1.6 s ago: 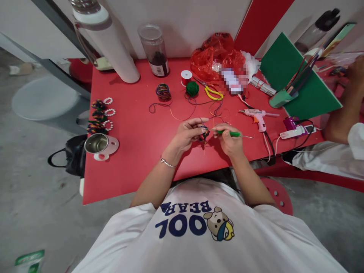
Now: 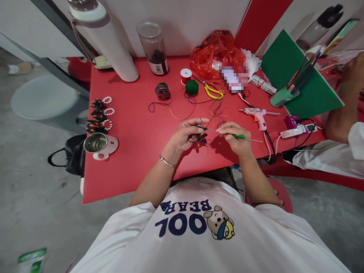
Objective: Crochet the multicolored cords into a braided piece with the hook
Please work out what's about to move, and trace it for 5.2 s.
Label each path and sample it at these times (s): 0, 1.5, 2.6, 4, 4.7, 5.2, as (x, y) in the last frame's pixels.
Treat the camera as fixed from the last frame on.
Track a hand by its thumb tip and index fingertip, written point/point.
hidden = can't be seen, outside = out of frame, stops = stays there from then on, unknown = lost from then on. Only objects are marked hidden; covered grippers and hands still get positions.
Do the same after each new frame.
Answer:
green-handled crochet hook: (237, 136) (230, 126) (230, 129) (232, 138) (224, 136) (228, 137)
left hand: (205, 131)/(208, 122) (207, 131)/(206, 124) (209, 132)/(207, 126) (209, 132)/(209, 125) (212, 131)/(210, 119) (209, 132)/(209, 123)
right hand: (224, 137)/(218, 133) (220, 127)/(213, 127) (223, 127)/(215, 128) (216, 140)/(213, 133) (216, 132)/(211, 128) (214, 138)/(211, 130)

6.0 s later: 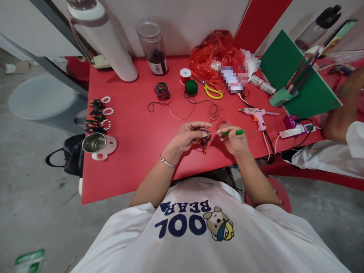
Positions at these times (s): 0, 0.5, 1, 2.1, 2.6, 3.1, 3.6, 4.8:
green-handled crochet hook: (235, 133) (223, 138) (229, 124) (232, 136) (225, 138) (223, 141) (231, 140) (201, 102)
multicolored braided cord piece: (205, 139) (208, 135) (204, 142) (204, 138) (206, 138) (205, 136) (206, 140) (183, 111)
left hand: (209, 135)/(211, 127) (213, 131)/(210, 118) (211, 137)/(210, 127) (208, 134)/(208, 128) (211, 133)/(210, 125) (212, 130)/(208, 121) (210, 133)/(210, 125) (184, 107)/(181, 95)
right hand: (228, 132)/(219, 132) (214, 133)/(211, 126) (226, 123)/(218, 128) (217, 135)/(213, 134) (213, 136)/(209, 131) (212, 136)/(209, 130) (218, 141)/(214, 133) (191, 101)/(185, 100)

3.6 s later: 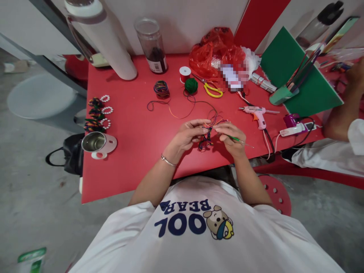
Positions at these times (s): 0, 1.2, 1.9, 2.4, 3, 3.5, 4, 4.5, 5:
green-handled crochet hook: (231, 138) (201, 100) (183, 90) (195, 68) (199, 64) (192, 71) (193, 68) (202, 66) (193, 91)
multicolored braided cord piece: (206, 138) (183, 109) (167, 94) (170, 91) (168, 94) (173, 84) (178, 91) (172, 92) (172, 91)
left hand: (210, 132)/(210, 123) (184, 105)/(181, 93) (168, 84)/(160, 73) (169, 83)/(167, 72) (166, 88)/(170, 79) (171, 82)/(162, 65) (179, 82)/(173, 72) (177, 85)/(175, 77) (171, 79)/(169, 73)
right hand: (218, 139)/(214, 131) (190, 99)/(184, 98) (168, 89)/(164, 83) (181, 73)/(177, 72) (189, 66)/(183, 75) (176, 72)/(171, 75) (189, 63)/(181, 73) (192, 70)/(187, 80) (176, 91)/(170, 84)

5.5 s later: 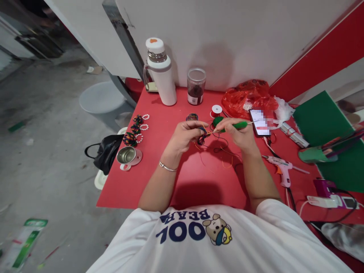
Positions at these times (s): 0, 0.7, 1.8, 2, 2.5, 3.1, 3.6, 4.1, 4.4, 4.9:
green-handled crochet hook: (237, 126) (226, 134) (238, 124) (227, 128) (235, 130) (240, 128) (223, 138) (239, 125) (237, 127) (223, 142)
left hand: (205, 133)/(208, 126) (208, 126)/(204, 117) (207, 132)/(210, 126) (209, 127)/(207, 115) (207, 130)/(209, 121) (203, 135)/(210, 129) (210, 128)/(207, 116) (212, 135)/(213, 129) (210, 136)/(212, 130) (207, 129)/(206, 123)
right hand: (221, 126)/(214, 130) (209, 133)/(205, 126) (229, 124)/(218, 127) (215, 128)/(209, 126) (220, 133)/(215, 126) (227, 134)/(220, 130) (207, 134)/(206, 128) (229, 130)/(220, 130) (223, 133)/(217, 132) (206, 138)/(204, 134)

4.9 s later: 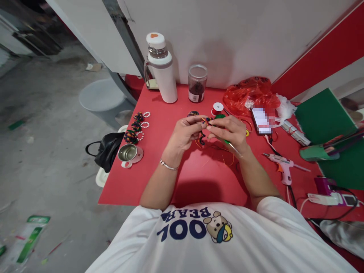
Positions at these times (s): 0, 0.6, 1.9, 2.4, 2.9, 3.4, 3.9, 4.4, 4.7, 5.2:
green-handled crochet hook: (225, 140) (233, 122) (222, 137) (236, 130) (244, 129) (229, 127) (232, 130) (240, 127) stops
left hand: (208, 126)/(208, 120) (210, 135)/(213, 129) (214, 123)/(210, 115) (213, 127)/(209, 122) (212, 130)/(210, 126) (213, 125)/(209, 111) (213, 125)/(210, 114) (210, 128)/(210, 119) stops
right hand: (208, 136)/(206, 132) (223, 120)/(216, 126) (210, 130)/(207, 126) (218, 129)/(215, 126) (224, 131)/(222, 128) (214, 125)/(211, 122) (214, 129)/(213, 124) (221, 129)/(220, 125) stops

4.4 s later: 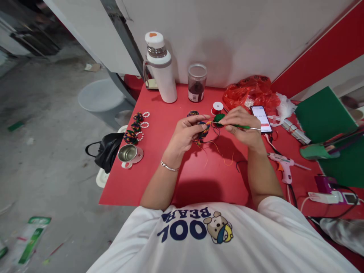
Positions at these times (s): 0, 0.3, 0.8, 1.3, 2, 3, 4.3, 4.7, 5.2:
green-handled crochet hook: (241, 127) (242, 126) (242, 127) (242, 127) (240, 126) (241, 128) (233, 127) (226, 130) (229, 127)
multicolored braided cord piece: (202, 131) (201, 132) (200, 132) (202, 131) (206, 130) (204, 134) (210, 134) (207, 137) (207, 136)
left hand: (210, 128)/(210, 119) (208, 128)/(209, 120) (207, 126)/(208, 120) (213, 129)/(212, 120) (212, 126)/(209, 116) (208, 130)/(210, 118) (216, 127)/(208, 108) (213, 125)/(206, 106) (213, 124)/(205, 104)
right hand: (221, 129)/(220, 125) (223, 127)/(220, 125) (222, 129)/(220, 126) (222, 129)/(220, 127) (224, 126)/(219, 124) (222, 131)/(220, 127) (218, 127)/(212, 123) (209, 129)/(205, 125) (213, 127)/(207, 123)

